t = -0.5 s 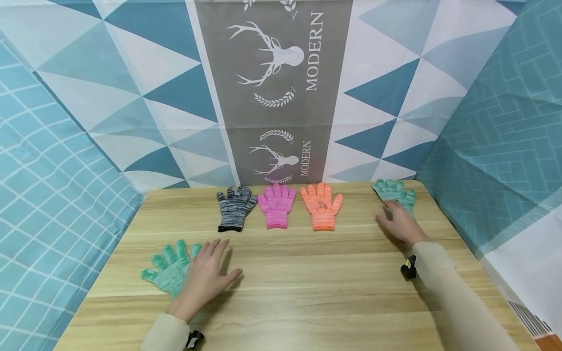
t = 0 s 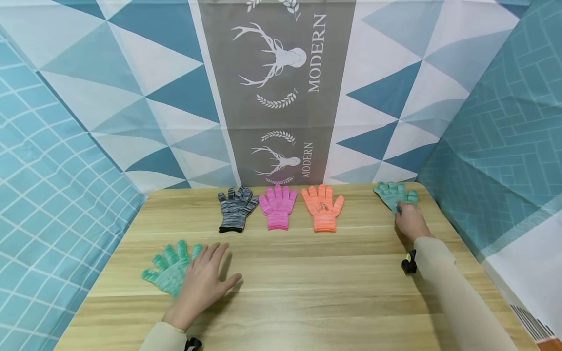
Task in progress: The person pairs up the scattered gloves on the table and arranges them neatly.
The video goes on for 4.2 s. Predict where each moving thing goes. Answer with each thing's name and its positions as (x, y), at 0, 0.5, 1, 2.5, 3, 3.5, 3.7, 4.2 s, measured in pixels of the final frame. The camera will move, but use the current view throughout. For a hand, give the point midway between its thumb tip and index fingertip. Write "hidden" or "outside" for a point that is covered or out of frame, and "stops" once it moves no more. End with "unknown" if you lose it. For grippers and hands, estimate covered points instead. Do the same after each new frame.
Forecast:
green knit glove: (174, 274) (174, 274) (179, 268) (230, 286) (244, 289) (275, 283) (283, 284) (296, 291)
green knit glove with dark spot: (395, 197) (387, 205) (381, 205) (378, 226) (381, 226) (377, 225) (375, 225) (371, 227)
left hand: (227, 261) (218, 260) (197, 260) (230, 296) (243, 298) (270, 288) (279, 288) (299, 303)
right hand: (394, 209) (390, 217) (384, 216) (384, 237) (386, 236) (382, 236) (381, 237) (376, 239)

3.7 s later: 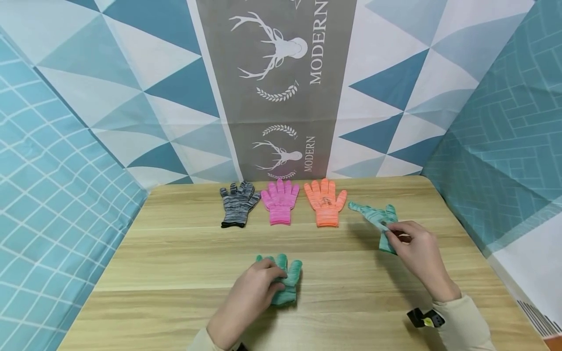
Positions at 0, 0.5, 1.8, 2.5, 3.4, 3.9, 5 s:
green knit glove: (284, 281) (298, 288) (297, 285) (296, 286) (299, 317) (299, 317) hidden
green knit glove with dark spot: (378, 221) (374, 223) (347, 239) (318, 243) (290, 274) (294, 277) (292, 278)
left hand: (280, 284) (300, 299) (294, 293) (282, 303) (281, 300) (276, 301) (274, 297)
right hand: (384, 233) (379, 235) (358, 245) (324, 248) (288, 291) (304, 292) (302, 301)

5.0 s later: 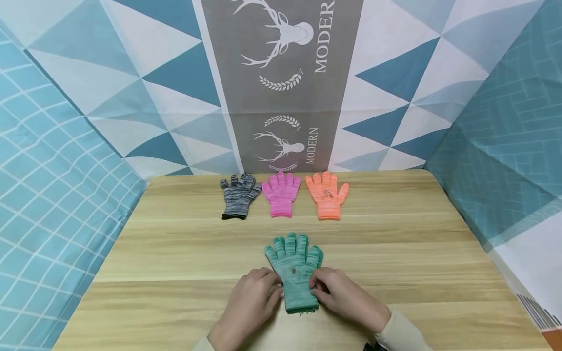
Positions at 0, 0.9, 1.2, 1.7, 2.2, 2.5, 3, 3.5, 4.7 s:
left hand: (276, 290) (300, 312) (304, 317) (304, 314) (304, 318) (305, 318) (306, 316) (309, 313) (313, 314)
right hand: (304, 295) (311, 269) (310, 255) (320, 255) (325, 261) (322, 262) (321, 257) (311, 249) (309, 241)

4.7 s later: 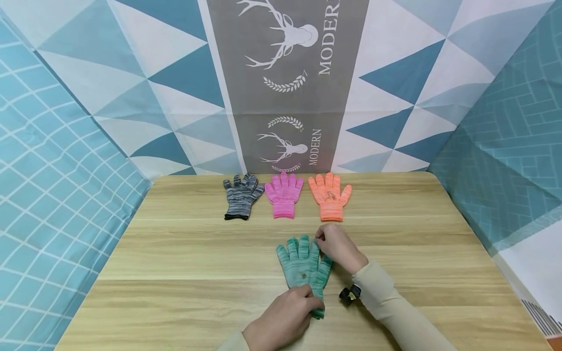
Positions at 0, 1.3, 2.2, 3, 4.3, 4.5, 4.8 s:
left hand: (315, 315) (315, 317) (314, 320) (313, 316) (274, 252) stops
right hand: (311, 242) (300, 244) (298, 236) (287, 242) (292, 249) (297, 277) (299, 300)

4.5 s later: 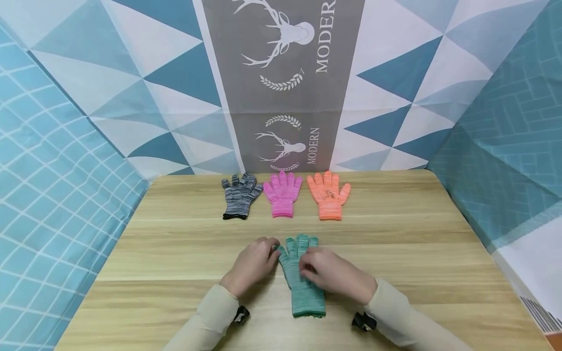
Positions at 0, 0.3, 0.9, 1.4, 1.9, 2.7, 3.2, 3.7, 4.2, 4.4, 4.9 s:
left hand: (275, 251) (274, 253) (270, 250) (272, 249) (291, 269) (295, 279) stops
right hand: (295, 276) (297, 300) (296, 301) (296, 301) (305, 252) (299, 235) (294, 237) (295, 238) (313, 250) (322, 260) (326, 261)

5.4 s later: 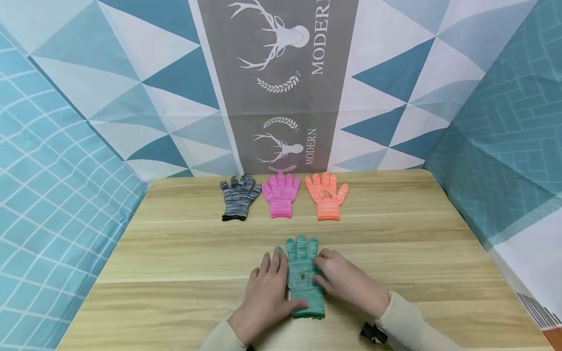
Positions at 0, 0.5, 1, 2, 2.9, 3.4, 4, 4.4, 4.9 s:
green knit glove with dark spot: (303, 275) (302, 274) (314, 266) (351, 263) (372, 259) (378, 253) (376, 245) (375, 241) (376, 230)
left hand: (292, 280) (291, 283) (302, 273) (339, 268) (361, 264) (366, 255) (356, 249) (343, 260) (319, 271)
right hand: (309, 274) (302, 291) (313, 282) (351, 278) (373, 276) (378, 269) (374, 256) (365, 252) (365, 244)

